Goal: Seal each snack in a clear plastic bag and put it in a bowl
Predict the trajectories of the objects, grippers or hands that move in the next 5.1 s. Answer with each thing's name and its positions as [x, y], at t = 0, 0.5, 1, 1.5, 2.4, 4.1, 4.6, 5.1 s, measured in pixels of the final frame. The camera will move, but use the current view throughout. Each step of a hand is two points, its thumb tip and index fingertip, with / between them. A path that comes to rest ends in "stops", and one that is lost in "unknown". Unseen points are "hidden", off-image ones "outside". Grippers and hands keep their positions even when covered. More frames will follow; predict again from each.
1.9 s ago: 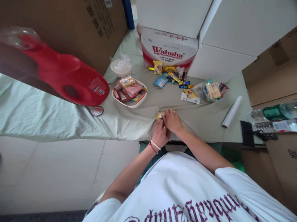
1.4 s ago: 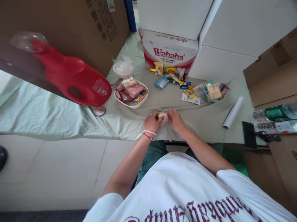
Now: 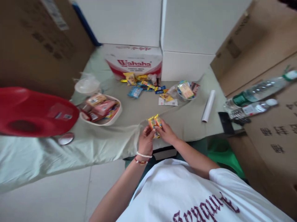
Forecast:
plastic-wrapped bundle of yellow snack bars: [155, 125] [201, 90] [192, 87] [185, 85] [187, 87] hidden hidden hidden
clear plastic sheet: [173, 92] [173, 92] [173, 92] [173, 92] [173, 92] [173, 92] [163, 107] [163, 128]
left hand: [156, 128]/[155, 125] [153, 130]/[151, 129] [149, 135]/[150, 134] [151, 136]/[154, 135] [135, 144]/[140, 141] [130, 139]/[130, 139] [143, 135]/[145, 135] [158, 131]/[157, 130]
right hand: [157, 126]/[155, 123] [198, 88]/[202, 84] unknown

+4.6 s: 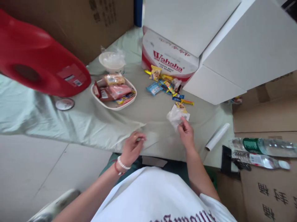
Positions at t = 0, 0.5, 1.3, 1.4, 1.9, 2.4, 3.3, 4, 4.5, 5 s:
clear plastic sheet: [175, 117] [166, 139] [161, 138] [164, 140] [162, 131] [156, 137] [157, 135] [160, 131] [157, 130] [159, 133]
left hand: [145, 138]/[146, 138] [162, 141]/[160, 138] [153, 132]/[152, 132] [152, 131]/[149, 133] [156, 140]/[156, 146] [143, 135]/[141, 134] [142, 130]/[141, 122] [150, 131]/[150, 118] [149, 132]/[146, 118] [145, 135]/[144, 120]
right hand: [180, 124]/[179, 115] [161, 154]/[153, 152] [173, 138]/[173, 138] [180, 138]/[180, 138] [165, 137]/[165, 134] [166, 138]/[168, 137] [176, 132]/[176, 132] [178, 133]/[179, 129] [167, 136]/[167, 125] [195, 115]/[192, 111]

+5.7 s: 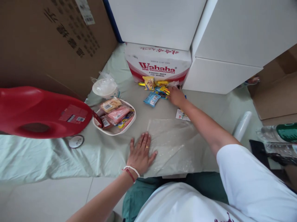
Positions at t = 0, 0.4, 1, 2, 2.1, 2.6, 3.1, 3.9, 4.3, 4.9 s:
bunch of yellow and blue snack bars: [164, 91] [160, 88] hidden [168, 136] [165, 137] [172, 140] [164, 141] [163, 138] [164, 139] [167, 139]
right hand: [169, 95]/[169, 90] [164, 93]/[162, 88] unknown

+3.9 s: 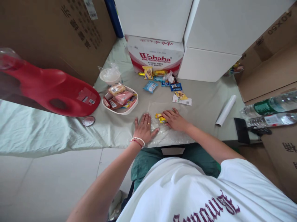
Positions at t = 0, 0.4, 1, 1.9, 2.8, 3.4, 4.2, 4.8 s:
bunch of yellow and blue snack bars: [161, 118] [162, 119] [165, 119] [174, 116] [162, 121] [168, 120] stops
left hand: [158, 128]/[151, 115] [158, 128]/[150, 115] [158, 128]/[151, 115] [158, 128]/[151, 115] [158, 128]/[150, 115] [149, 124]/[144, 115] [149, 126]/[149, 118] [146, 123]/[148, 119]
right hand: [166, 123]/[161, 115] [166, 123]/[162, 116] [168, 123]/[165, 117] [176, 119]/[176, 115] [161, 126]/[162, 118] [177, 145]/[175, 134] [179, 118]/[177, 119] [171, 108]/[165, 99]

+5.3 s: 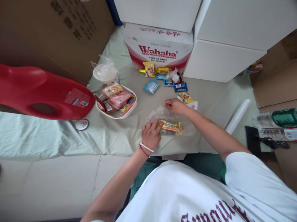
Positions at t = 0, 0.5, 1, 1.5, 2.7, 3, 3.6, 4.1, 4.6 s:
clear plastic sheet: [168, 122] [168, 126] [172, 124] [172, 125] [166, 120] [163, 117] [175, 129] [206, 140] [206, 140]
bunch of yellow and blue snack bars: [169, 127] [169, 124] [169, 123] [170, 125] [166, 120] [163, 117] [175, 129] [206, 140] [206, 140]
white square bowl: [116, 103] [116, 103] [116, 103] [116, 103] [116, 103] [116, 103] [116, 103] [131, 106] [146, 115]
heap of pink and red snack packets: [116, 99] [116, 99] [116, 99] [116, 99] [116, 99] [116, 99] [116, 99] [129, 103] [141, 98]
left hand: [158, 130]/[163, 122] [139, 124]/[143, 121] [161, 124]/[162, 126] [169, 134]/[170, 121] [149, 136]/[154, 137] [151, 139]/[155, 138] [167, 128]/[162, 121] [137, 122]/[140, 120] unknown
right hand: [164, 105]/[166, 109] [168, 133]/[158, 130] [166, 134]/[160, 130] [184, 123]/[186, 122] [163, 126]/[162, 121] [168, 122]/[166, 121] [178, 128]/[180, 131] [207, 137]/[206, 140] [209, 139]/[205, 138]

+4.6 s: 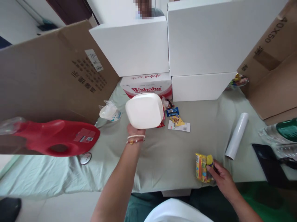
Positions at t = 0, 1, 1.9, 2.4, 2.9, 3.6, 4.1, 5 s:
clear plastic sheet: [205, 168] [168, 154] [207, 121] [201, 108] stops
bunch of yellow and blue snack bars: [204, 168] [168, 154] [207, 121] [201, 108] stops
white square bowl: [138, 144] [171, 163] [210, 122] [203, 109] stops
heap of pink and red snack packets: [135, 129] [153, 117] stops
crumpled clear plastic wrap: [166, 103] [166, 103] [166, 103] [166, 103] [165, 101] [152, 164] [154, 174] [181, 153]
right hand: [207, 166]/[205, 166] [169, 152]/[171, 149] [221, 127]/[222, 132] [208, 152]/[208, 155] [211, 169]/[211, 168] [161, 161]/[161, 159] [159, 168]/[154, 167] [192, 152]/[194, 151]

